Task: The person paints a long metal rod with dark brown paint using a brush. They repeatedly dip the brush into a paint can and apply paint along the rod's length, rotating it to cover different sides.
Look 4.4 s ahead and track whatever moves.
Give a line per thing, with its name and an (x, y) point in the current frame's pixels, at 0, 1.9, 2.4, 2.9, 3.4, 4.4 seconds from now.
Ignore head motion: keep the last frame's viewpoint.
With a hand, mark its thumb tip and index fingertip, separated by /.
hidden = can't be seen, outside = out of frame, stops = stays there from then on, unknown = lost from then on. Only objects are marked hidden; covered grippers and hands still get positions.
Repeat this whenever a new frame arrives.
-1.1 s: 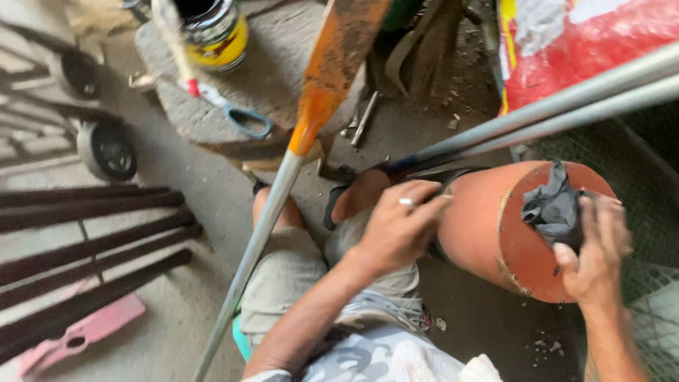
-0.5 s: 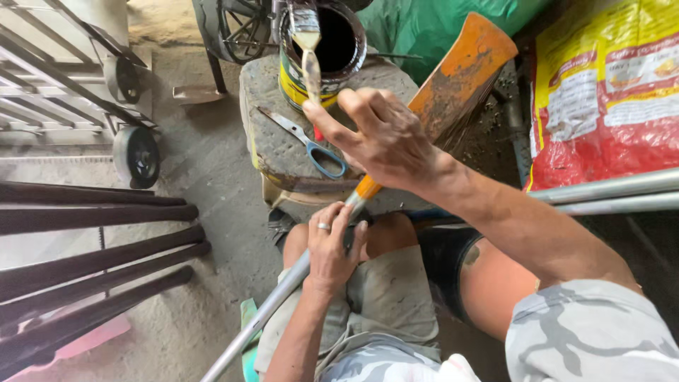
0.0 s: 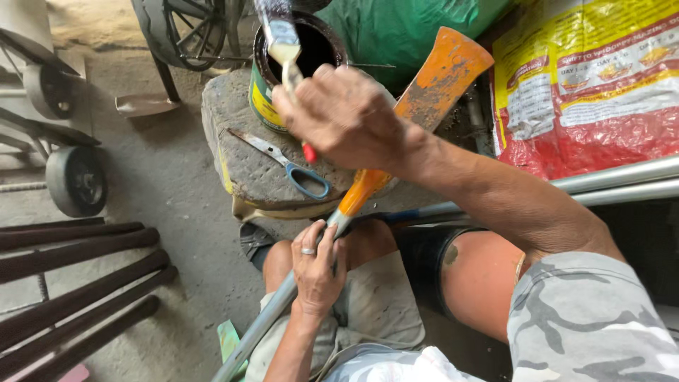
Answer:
long metal rod with orange flat blade: (342, 218) (344, 212) (344, 213) (345, 213) (341, 214) (326, 227)
paintbrush with red-tipped cream handle: (289, 66) hidden (359, 9) outside (365, 103) (527, 117)
left hand: (339, 242)/(334, 222) (352, 228)/(347, 208) (352, 229)/(347, 209) (353, 228)/(346, 209) (351, 228)/(344, 208) (328, 247)/(311, 226)

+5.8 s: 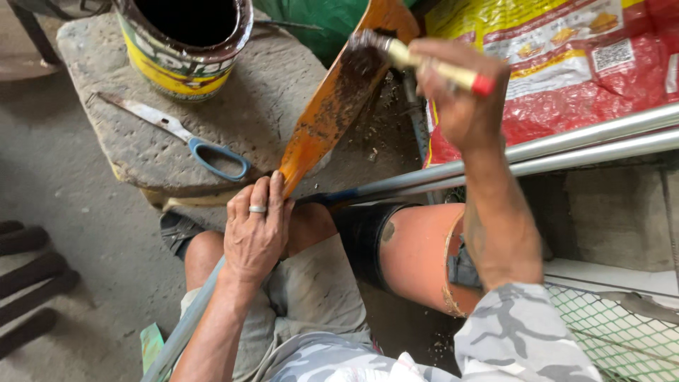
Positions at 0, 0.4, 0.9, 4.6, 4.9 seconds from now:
paintbrush with red-tipped cream handle: (417, 60) (410, 43) (395, 70) (370, 95) (331, 168)
right hand: (425, 65)/(416, 49) (409, 65)/(408, 36) (392, 74)/(393, 41) (363, 78)/(366, 73) (333, 188)/(333, 162)

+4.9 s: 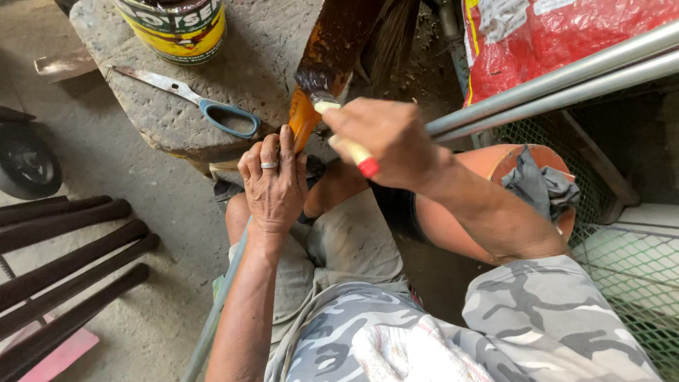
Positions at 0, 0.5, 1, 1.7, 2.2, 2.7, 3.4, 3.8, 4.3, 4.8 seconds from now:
paintbrush with red-tipped cream handle: (335, 119) (399, 32) (390, 53) (338, 90) (353, 48) (405, 20) (415, 11) (430, 18) (386, 66) (348, 105)
right hand: (340, 140)/(335, 112) (398, 63)/(398, 51) (398, 55)/(391, 47) (332, 92)/(328, 73) (352, 78)/(348, 68) (405, 36)/(397, 13) (417, 22)/(413, 17) (439, 35)/(422, 28) (396, 60)/(379, 59) (356, 108)/(350, 90)

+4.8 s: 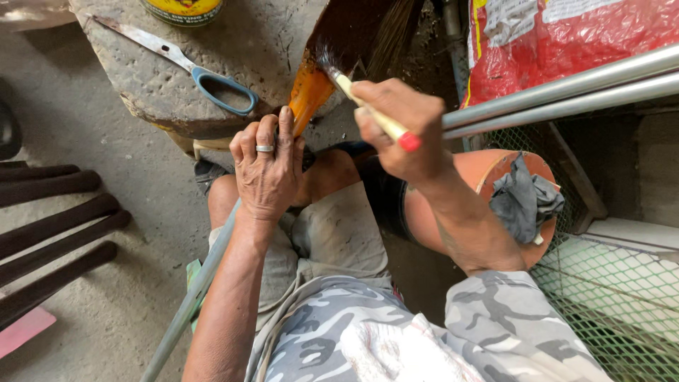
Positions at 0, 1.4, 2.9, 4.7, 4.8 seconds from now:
paintbrush with red-tipped cream handle: (359, 95) (470, 2) (374, 62) hidden outside
right hand: (367, 100)/(363, 80) (448, 5)/(448, 12) (365, 78)/(370, 53) outside outside

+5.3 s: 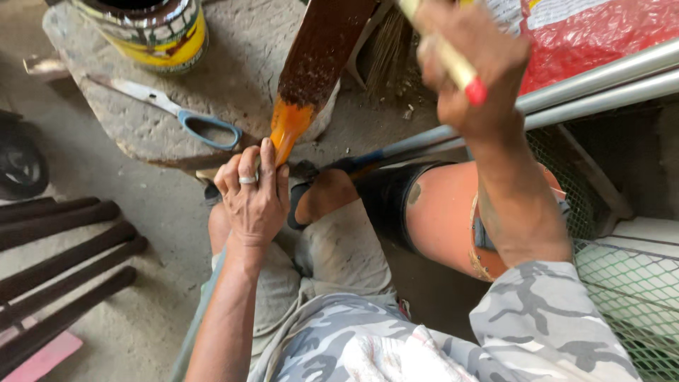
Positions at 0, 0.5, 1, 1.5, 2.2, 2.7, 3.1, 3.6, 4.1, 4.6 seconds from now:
paintbrush with red-tipped cream handle: (426, 23) (334, 142) (346, 115) (338, 168) (355, 156) (333, 182) (366, 128) (314, 126) (286, 148) (298, 122)
left hand: (284, 166)/(266, 139) (283, 165)/(264, 138) (283, 165)/(262, 138) (284, 166)/(261, 139) (280, 165)/(262, 139) (278, 166)/(261, 139) (278, 162)/(262, 137) (279, 163)/(259, 141) (278, 161)/(255, 144) (278, 163)/(254, 148)
right hand: (419, 40)/(418, 29) (342, 162)/(333, 142) (340, 140)/(335, 122) (345, 174)/(335, 158) (363, 177)/(355, 152) (345, 185)/(338, 169) (377, 138)/(368, 120) (323, 148)/(313, 126) (291, 147)/(279, 131) (310, 113)/(304, 101)

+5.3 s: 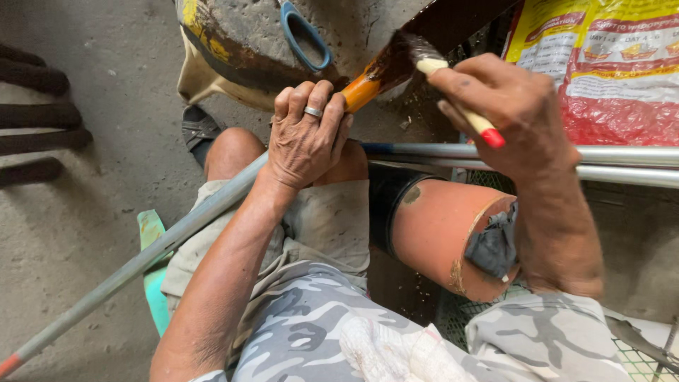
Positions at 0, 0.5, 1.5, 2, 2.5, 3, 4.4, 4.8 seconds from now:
long metal rod with orange flat blade: (348, 101) (346, 100) (345, 103) (345, 106) (343, 106) (339, 110) (334, 111) (331, 113)
paintbrush with red-tipped cream handle: (442, 79) (420, 95) (415, 108) (461, 89) (452, 118) (428, 144) (473, 104) (616, 56)
right hand: (429, 112)/(421, 87) (427, 118)/(407, 97) (425, 119)/(404, 94) (448, 107)/(446, 82) (454, 136)/(452, 119) (435, 149)/(428, 134) (475, 124)/(468, 106) (601, 29)/(593, 42)

